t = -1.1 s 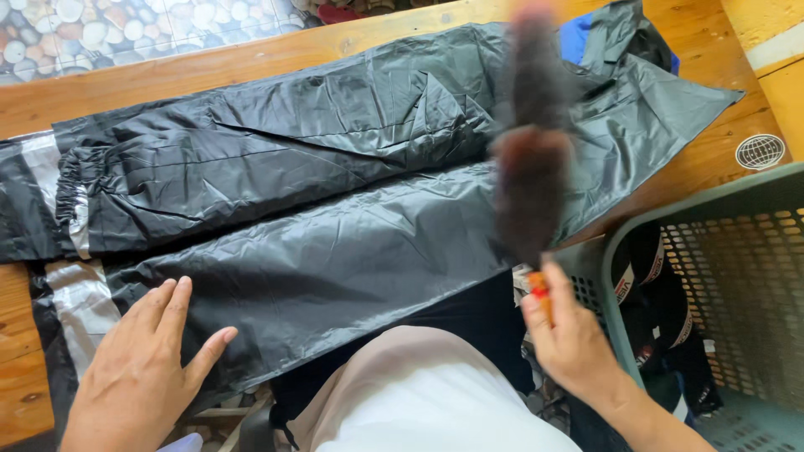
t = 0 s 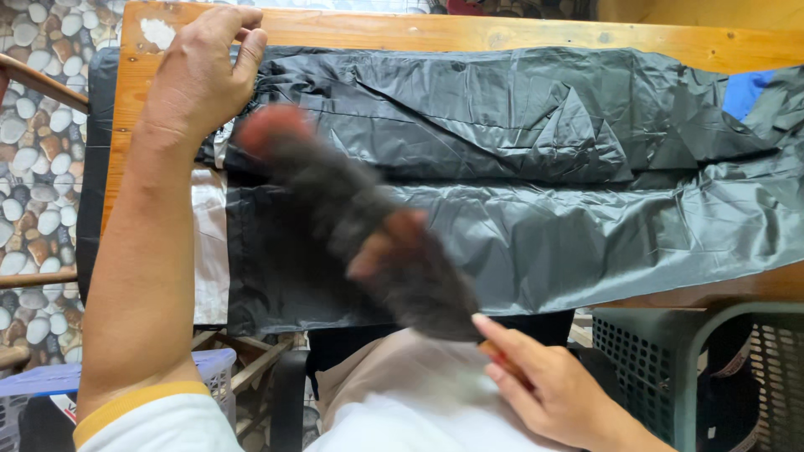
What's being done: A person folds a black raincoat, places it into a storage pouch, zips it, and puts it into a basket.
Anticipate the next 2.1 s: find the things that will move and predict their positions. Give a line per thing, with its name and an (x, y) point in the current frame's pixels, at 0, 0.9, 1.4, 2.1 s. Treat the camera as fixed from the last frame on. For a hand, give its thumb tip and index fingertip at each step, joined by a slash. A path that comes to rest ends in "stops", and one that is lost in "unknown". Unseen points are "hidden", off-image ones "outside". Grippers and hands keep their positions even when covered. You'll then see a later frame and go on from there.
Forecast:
feather duster with orange handle: (374, 236) (623, 172) (378, 227) (676, 213)
left hand: (261, 43)/(259, 28) (304, 256)/(311, 246) (298, 333)/(303, 276) (314, 293)/(290, 223)
right hand: (497, 384)/(482, 329) (594, 329)/(602, 294) (492, 372)/(489, 320) (613, 337)/(630, 317)

